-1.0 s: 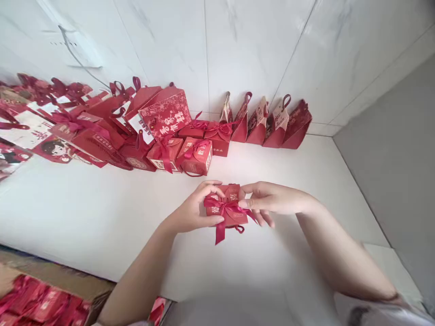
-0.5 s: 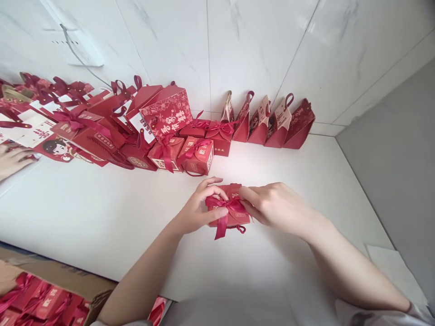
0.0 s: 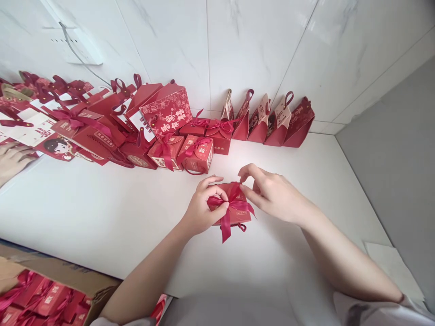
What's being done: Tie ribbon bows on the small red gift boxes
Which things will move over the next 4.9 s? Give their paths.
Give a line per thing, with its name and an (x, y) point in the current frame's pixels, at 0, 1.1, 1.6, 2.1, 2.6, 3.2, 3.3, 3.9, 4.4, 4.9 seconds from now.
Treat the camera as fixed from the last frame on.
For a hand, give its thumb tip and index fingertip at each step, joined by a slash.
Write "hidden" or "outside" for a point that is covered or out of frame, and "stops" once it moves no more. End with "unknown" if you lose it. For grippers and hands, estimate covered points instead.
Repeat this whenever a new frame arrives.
small red gift box with ribbon bow: (229, 205) (224, 202) (224, 202) (224, 202) (220, 205) (217, 203) (215, 201) stops
left hand: (225, 203)/(226, 203) (224, 202)/(221, 200) (228, 211)/(220, 200) (226, 211)/(221, 201) (202, 210)/(191, 222) (202, 217)/(199, 233) (201, 217)/(198, 233) (200, 220)/(191, 236) (202, 206)/(199, 226) (200, 214)/(197, 233)
right hand: (245, 187)/(242, 181) (225, 240)/(238, 255) (249, 207)/(247, 213) (244, 189)/(238, 193) (239, 207)/(235, 210) (243, 191)/(234, 189) (242, 191)/(231, 187) (240, 195)/(227, 185) (241, 196)/(229, 186) (242, 200)/(229, 189)

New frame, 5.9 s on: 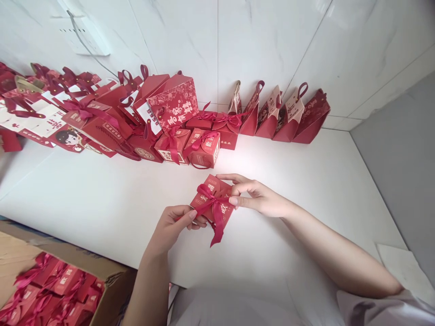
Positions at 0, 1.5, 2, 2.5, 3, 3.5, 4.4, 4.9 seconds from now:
small red gift box with ribbon bow: (213, 202) (225, 205) (228, 206) stops
left hand: (198, 211)/(204, 222) (205, 213)/(208, 221) (202, 206)/(203, 220) (207, 213)/(209, 226) (198, 190)/(206, 181) (219, 199)/(221, 199) (222, 206)/(210, 204) (224, 193)/(213, 206)
right hand: (229, 201)/(237, 210) (235, 194)/(246, 201) (239, 202)/(250, 207) (239, 196)/(251, 201) (252, 180)/(253, 182) (266, 216)/(271, 224) (253, 221)/(253, 233) (243, 228)/(250, 242)

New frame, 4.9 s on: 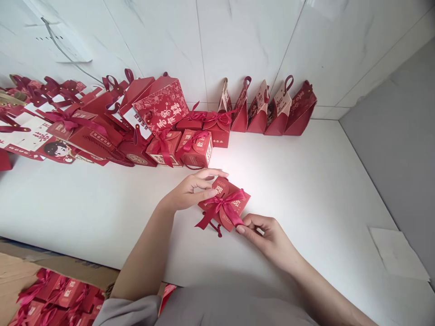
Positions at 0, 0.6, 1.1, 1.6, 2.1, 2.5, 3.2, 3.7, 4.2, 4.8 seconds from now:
small red gift box with ribbon bow: (225, 204) (224, 206) (225, 207) (226, 207) (226, 207) (226, 208) (222, 201) (221, 199) (218, 199) (217, 198)
left hand: (217, 193)/(208, 206) (220, 191)/(211, 201) (220, 192)/(209, 202) (222, 218)/(219, 203) (221, 218)/(225, 202) (221, 217)/(223, 202) (222, 208)/(222, 193) (222, 209)/(224, 192) (219, 212)/(209, 202) (211, 192)/(206, 201)
right hand: (239, 225)/(247, 239) (247, 225)/(256, 239) (248, 234)/(262, 244) (245, 234)/(247, 246) (247, 234)/(257, 254) (258, 234)/(267, 251) (234, 187)/(238, 194) (232, 192)/(244, 197) (233, 197)/(242, 203) (230, 190)/(241, 202)

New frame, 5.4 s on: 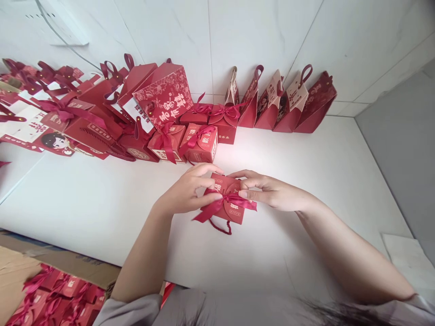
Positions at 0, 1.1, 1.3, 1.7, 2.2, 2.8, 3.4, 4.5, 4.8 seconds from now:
left hand: (220, 197)/(211, 200) (212, 181)/(210, 193) (213, 183)/(210, 192) (212, 182)/(206, 192) (217, 193)/(204, 201) (230, 208)/(204, 194) (230, 203)/(205, 197) (211, 189)/(208, 190) (219, 191)/(210, 201)
right hand: (241, 194)/(243, 205) (242, 191)/(246, 201) (243, 191)/(247, 201) (243, 189)/(245, 200) (246, 196)/(254, 204) (237, 184)/(240, 195) (231, 183)/(242, 195) (237, 181)/(221, 184) (237, 184)/(224, 191)

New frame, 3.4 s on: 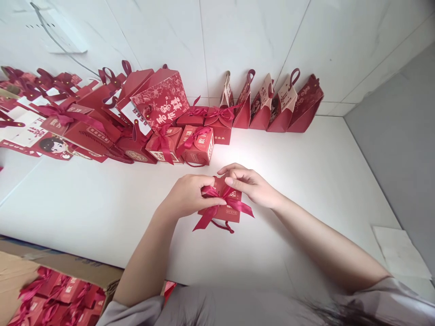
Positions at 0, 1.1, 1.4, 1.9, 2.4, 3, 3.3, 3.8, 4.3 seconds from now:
left hand: (226, 200)/(201, 196) (207, 187)/(205, 188) (215, 189)/(207, 199) (214, 186)/(202, 196) (211, 185)/(199, 196) (226, 195)/(212, 194) (225, 196)/(205, 193) (217, 184)/(208, 191) (215, 177)/(212, 191)
right hand: (226, 181)/(237, 192) (231, 179)/(217, 182) (231, 181)/(219, 189) (233, 190)/(245, 199) (232, 192)/(242, 201) (229, 178)/(235, 195) (216, 167)/(229, 184) (218, 164)/(218, 179) (209, 225)/(211, 223)

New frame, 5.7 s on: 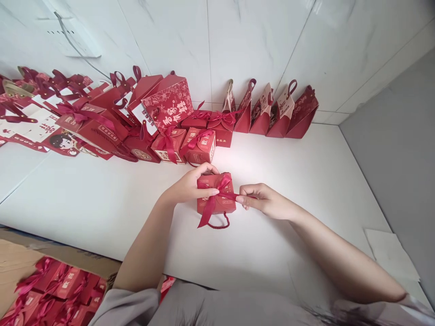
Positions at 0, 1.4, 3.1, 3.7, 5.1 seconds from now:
small red gift box with ribbon bow: (216, 194) (229, 180) (236, 171) (247, 170) (223, 163)
left hand: (219, 191)/(219, 177) (223, 194)/(218, 158) (218, 177)/(225, 161) (229, 184)/(225, 156) (207, 166)/(224, 161)
right hand: (237, 200)/(249, 209) (237, 193)/(248, 157) (262, 176)/(253, 157) (265, 170)/(250, 157) (243, 197)/(266, 181)

